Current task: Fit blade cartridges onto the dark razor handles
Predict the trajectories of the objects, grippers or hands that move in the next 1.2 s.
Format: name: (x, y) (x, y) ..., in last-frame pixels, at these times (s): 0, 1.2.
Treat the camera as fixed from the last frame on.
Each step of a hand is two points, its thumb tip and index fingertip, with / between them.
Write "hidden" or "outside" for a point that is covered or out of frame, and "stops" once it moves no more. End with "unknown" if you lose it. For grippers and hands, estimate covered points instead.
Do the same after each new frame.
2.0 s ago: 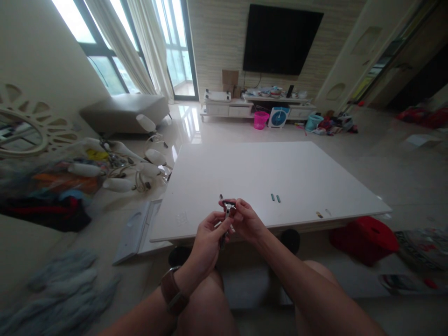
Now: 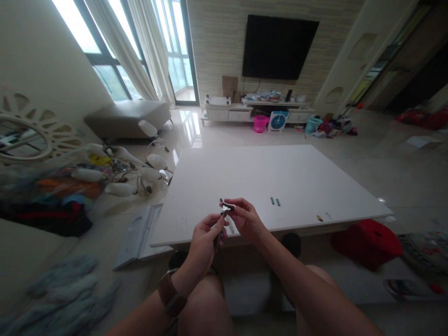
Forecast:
dark razor with green blade cartridge: (221, 227) (211, 220)
left hand: (228, 218)/(227, 220) (217, 205)/(218, 210)

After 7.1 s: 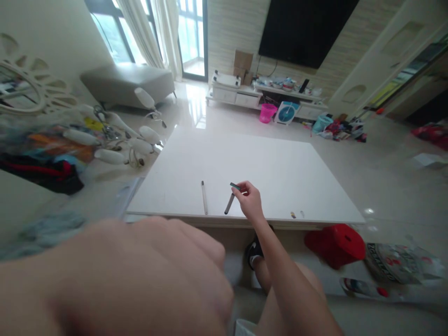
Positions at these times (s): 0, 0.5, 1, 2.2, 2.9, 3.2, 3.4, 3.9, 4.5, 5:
dark razor with green blade cartridge: (232, 198) (231, 198) (230, 197) (227, 195) (224, 204) stops
right hand: (233, 188)/(235, 189) (232, 188)/(235, 190) (232, 187)/(234, 188) (229, 185)/(226, 182) (236, 184)/(230, 181) (237, 185)/(233, 182) stops

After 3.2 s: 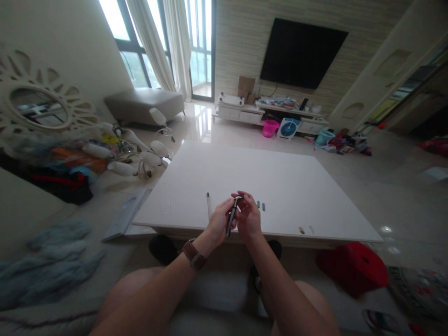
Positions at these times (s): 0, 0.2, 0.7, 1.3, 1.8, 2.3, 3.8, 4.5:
left hand: (237, 198)/(238, 204) (239, 200)/(240, 204) (239, 200)/(240, 204) (239, 200)/(240, 204) (239, 199)/(240, 204) (240, 200)/(240, 204) (233, 201)/(237, 216) (233, 201)/(237, 215)
right hand: (245, 196)/(241, 194) (246, 196)/(242, 195) (248, 196)/(242, 196) (247, 196)/(243, 196) (248, 197)/(243, 196) (249, 196)/(243, 196) (236, 201)/(234, 210) (236, 201)/(234, 211)

